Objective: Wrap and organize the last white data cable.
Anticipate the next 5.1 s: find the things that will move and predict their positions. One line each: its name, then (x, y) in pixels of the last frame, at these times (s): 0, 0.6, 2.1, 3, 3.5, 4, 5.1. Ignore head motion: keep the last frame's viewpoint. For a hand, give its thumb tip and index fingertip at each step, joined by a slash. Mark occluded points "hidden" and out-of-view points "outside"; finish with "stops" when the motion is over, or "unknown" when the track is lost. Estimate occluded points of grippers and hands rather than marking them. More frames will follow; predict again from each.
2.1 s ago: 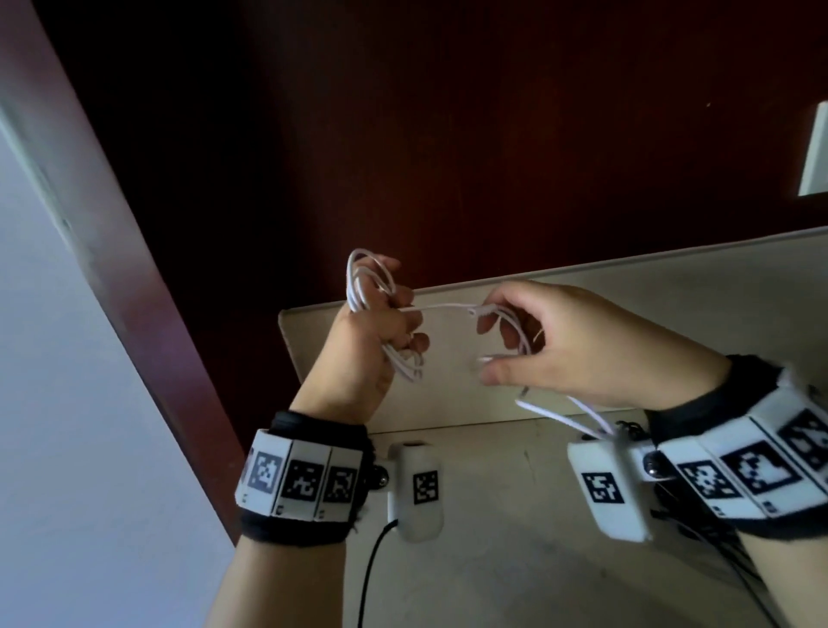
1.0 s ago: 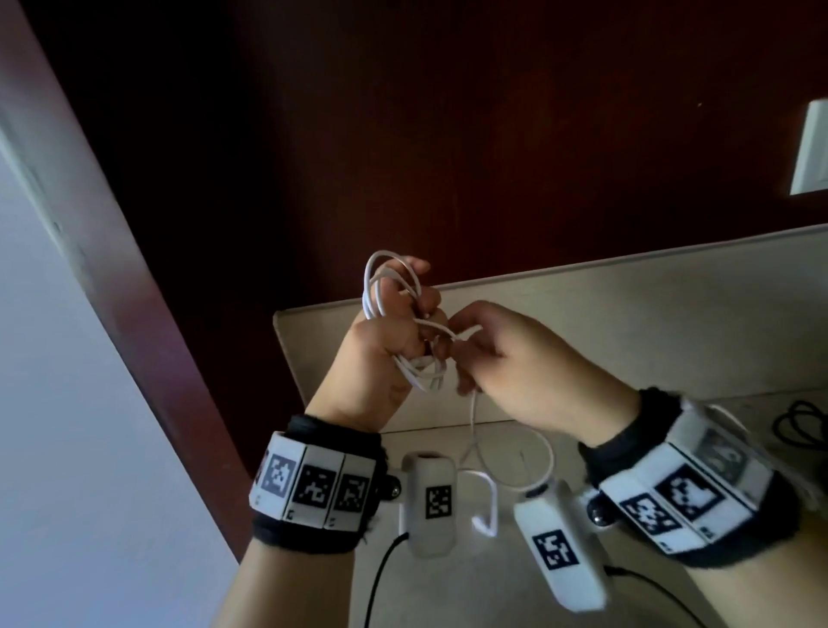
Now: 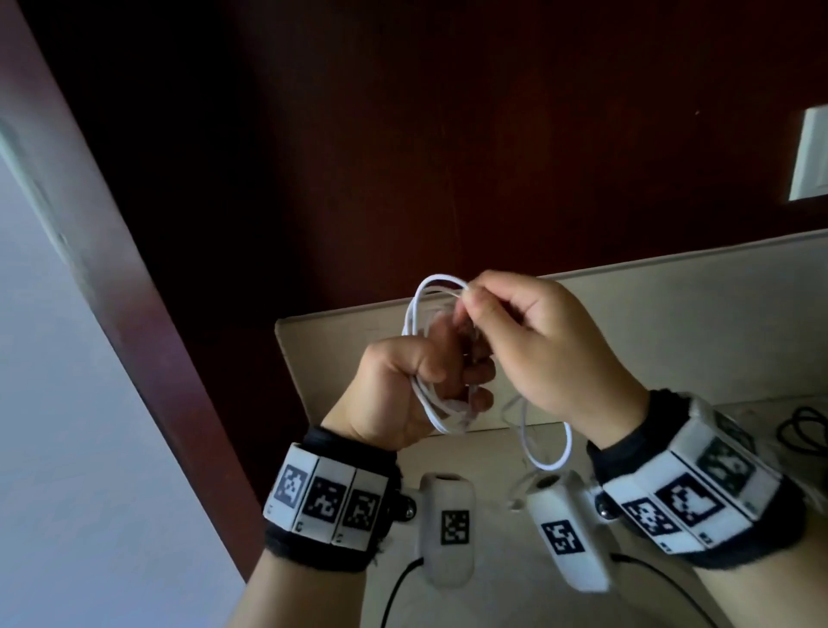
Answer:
thin white data cable: (437, 350) (375, 326) (376, 328) (377, 326) (320, 319) (407, 344) (472, 352)
left hand: (459, 377)/(490, 322) (379, 334)/(397, 285) (412, 342)/(400, 294) (397, 322)/(379, 284) (350, 317)/(300, 278) (433, 330)/(424, 302) (503, 398)/(509, 385)
right hand: (464, 291)/(460, 333) (473, 344)/(478, 370) (393, 395)/(401, 367) (412, 376)/(442, 296) (479, 324)/(483, 358) (434, 396)/(430, 431) (461, 332)/(475, 333)

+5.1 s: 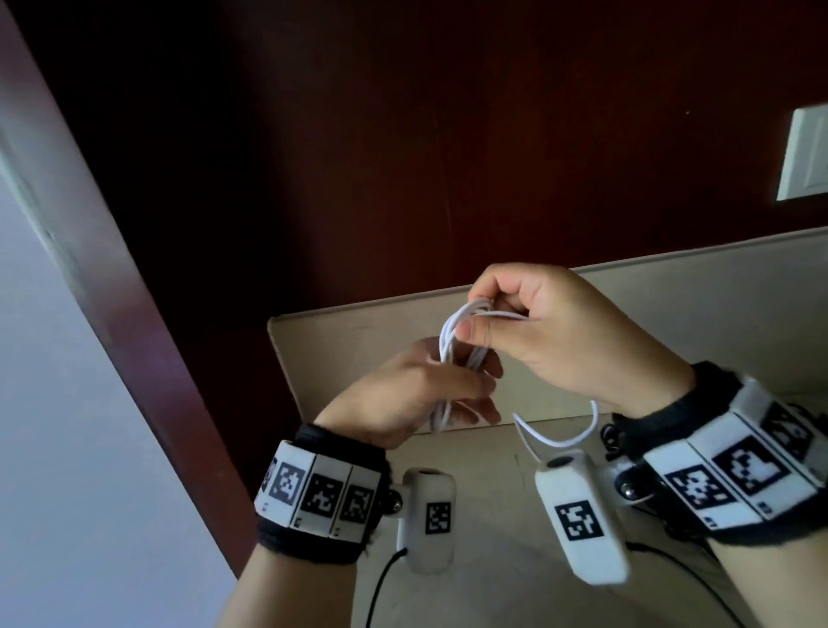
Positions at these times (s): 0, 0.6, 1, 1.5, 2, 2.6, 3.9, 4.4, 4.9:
thin white data cable: (462, 350) (462, 333) (476, 331) (416, 292) (481, 351) (462, 356) (477, 299) (485, 352) (445, 265)
left hand: (493, 395)/(499, 383) (471, 335)/(458, 382) (469, 324)/(455, 385) (423, 304)/(429, 335) (484, 370)/(457, 406) (452, 362)/(450, 369) (461, 318)/(443, 319) (467, 349)/(450, 354) (430, 278)/(418, 293)
right hand: (451, 329)/(465, 330) (465, 312)/(477, 326) (477, 301)/(486, 321) (484, 297)/(469, 323) (495, 274)/(484, 296) (463, 361)/(454, 386) (485, 300)/(489, 333) (467, 325)/(473, 339) (484, 301)/(466, 322)

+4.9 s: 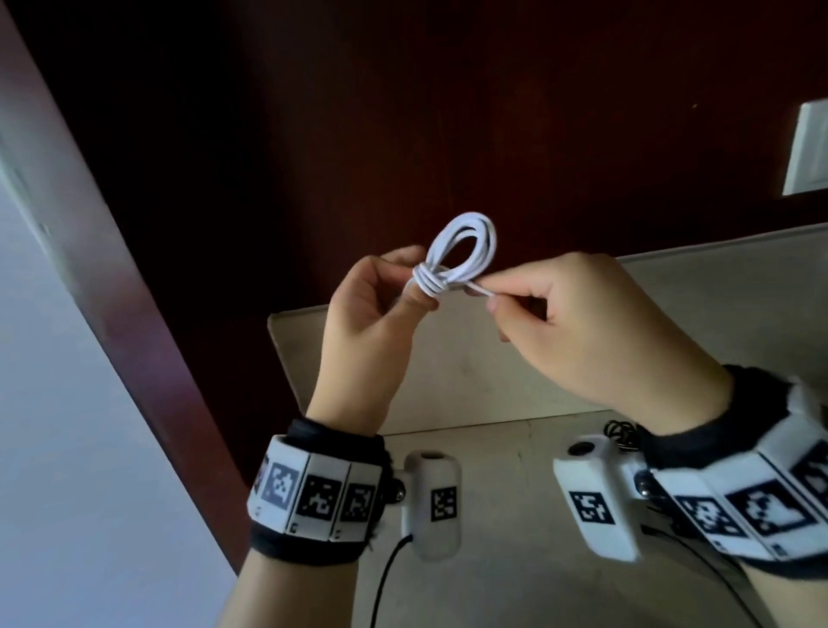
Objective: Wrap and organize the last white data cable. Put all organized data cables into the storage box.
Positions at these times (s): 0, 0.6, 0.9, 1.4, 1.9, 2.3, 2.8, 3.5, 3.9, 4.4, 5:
thin white data cable: (449, 262) (460, 267) (476, 270) (478, 297) (472, 304) (483, 300) (477, 300) (777, 429) (795, 521) stops
left hand: (434, 275)/(421, 290) (450, 279)/(447, 265) (466, 284)/(462, 272) (470, 302)/(474, 281) (466, 310)/(477, 282) (478, 305)/(489, 296) (468, 307)/(478, 295) (727, 398)/(718, 383) (758, 465)/(730, 433) outside outside
right hand: (489, 298)/(471, 319) (473, 274)/(477, 266) (492, 276)/(511, 269) (496, 310)/(477, 307) (480, 308)/(503, 292) (485, 301)/(521, 282) (483, 304)/(475, 276) (802, 456)/outside outside outside outside

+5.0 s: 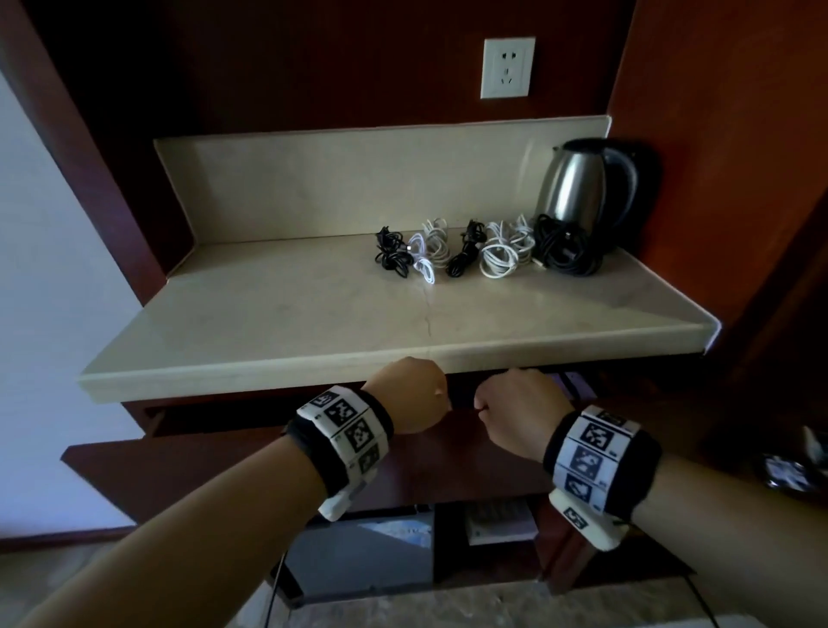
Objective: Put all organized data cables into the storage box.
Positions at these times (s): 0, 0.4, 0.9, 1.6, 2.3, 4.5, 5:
grey cable bundle: (521, 240) (521, 240) (521, 240) (528, 253) (543, 253) (527, 424) (511, 420)
large black cable bundle: (565, 246) (565, 246) (565, 246) (593, 269) (608, 280) (575, 417) (572, 418)
dark wooden drawer: (375, 466) (424, 505) (513, 506) stops
left hand: (440, 394)/(426, 409) (475, 440)/(455, 449) (528, 273)/(522, 285) (527, 248)/(518, 249) (566, 252)/(558, 251) (547, 386)/(542, 387) (523, 375)/(523, 390)
right hand: (483, 404)/(485, 415) (489, 464)/(489, 445) (566, 261)/(565, 259) (562, 261)/(581, 256) (592, 266)/(595, 269) (585, 383)/(609, 382) (551, 368)/(556, 374)

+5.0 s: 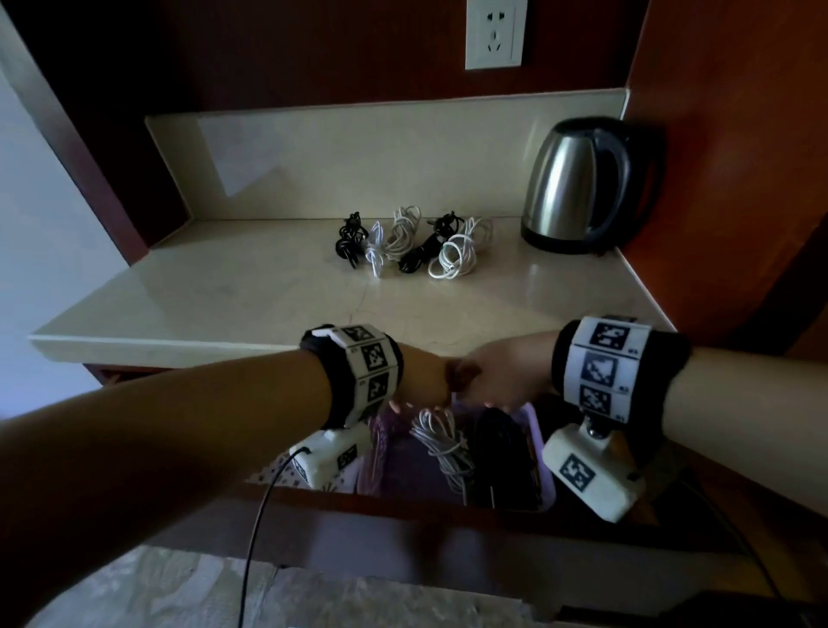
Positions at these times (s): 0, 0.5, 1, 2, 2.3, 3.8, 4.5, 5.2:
cream cable bundle: (402, 232) (402, 232) (402, 232) (402, 232) (402, 232) (402, 232) (415, 220) (439, 248)
medium black cable bundle: (430, 243) (436, 233) (436, 245) (423, 281) (422, 271) (419, 474) stops
thick white cable bundle: (459, 251) (445, 248) (454, 251) (502, 287) (508, 308) (508, 308) (500, 297) (482, 326)
left hand: (436, 404)/(429, 420) (416, 229)/(414, 236) (433, 257)/(420, 257) (387, 285)/(382, 309) (396, 275)/(392, 294) (397, 308)/(395, 319) (418, 250)/(417, 243) (445, 273)/(436, 291)
right hand: (457, 403)/(468, 410) (442, 241)/(458, 256) (453, 265)/(463, 259) (482, 309)/(501, 285) (448, 282)/(451, 258) (443, 278)/(450, 295) (470, 277)/(516, 233) (434, 298)/(475, 276)

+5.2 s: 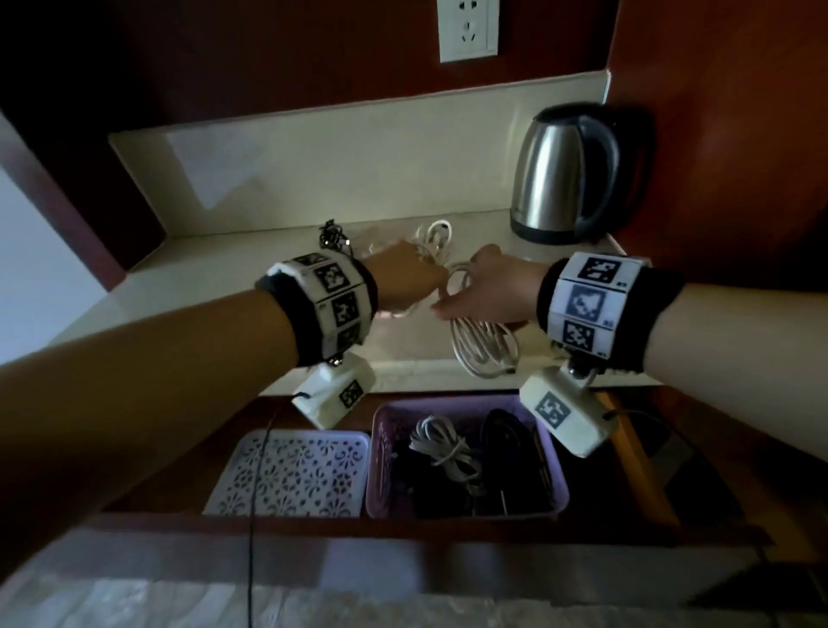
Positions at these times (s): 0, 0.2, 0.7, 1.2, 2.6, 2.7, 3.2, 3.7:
thin white data cable: (367, 259) (367, 259) (367, 259) (367, 259) (370, 272) (374, 275) (461, 368) (542, 467)
small black cable bundle: (335, 238) (335, 238) (335, 238) (335, 238) (348, 259) (349, 264) (398, 340) (473, 404)
cream cable bundle: (430, 253) (389, 379) (424, 458) (463, 465) (463, 465) (463, 465) (463, 465) hidden
thick white cable bundle: (480, 330) (479, 391) (484, 459) (437, 462) stops
left hand: (439, 280)/(430, 299) (412, 388)/(392, 407) (435, 468)/(440, 483) (396, 404)/(397, 412) (354, 251)/(344, 237) (355, 259)/(350, 238) (426, 334)/(423, 296) (499, 461)/(494, 420)
right hand: (429, 308)/(469, 279) (420, 388)/(444, 380) (440, 450)/(465, 441) (435, 448)/(480, 450) (351, 266)/(377, 267) (361, 273)/(378, 275) (448, 368)/(462, 372) (521, 467)/(534, 462)

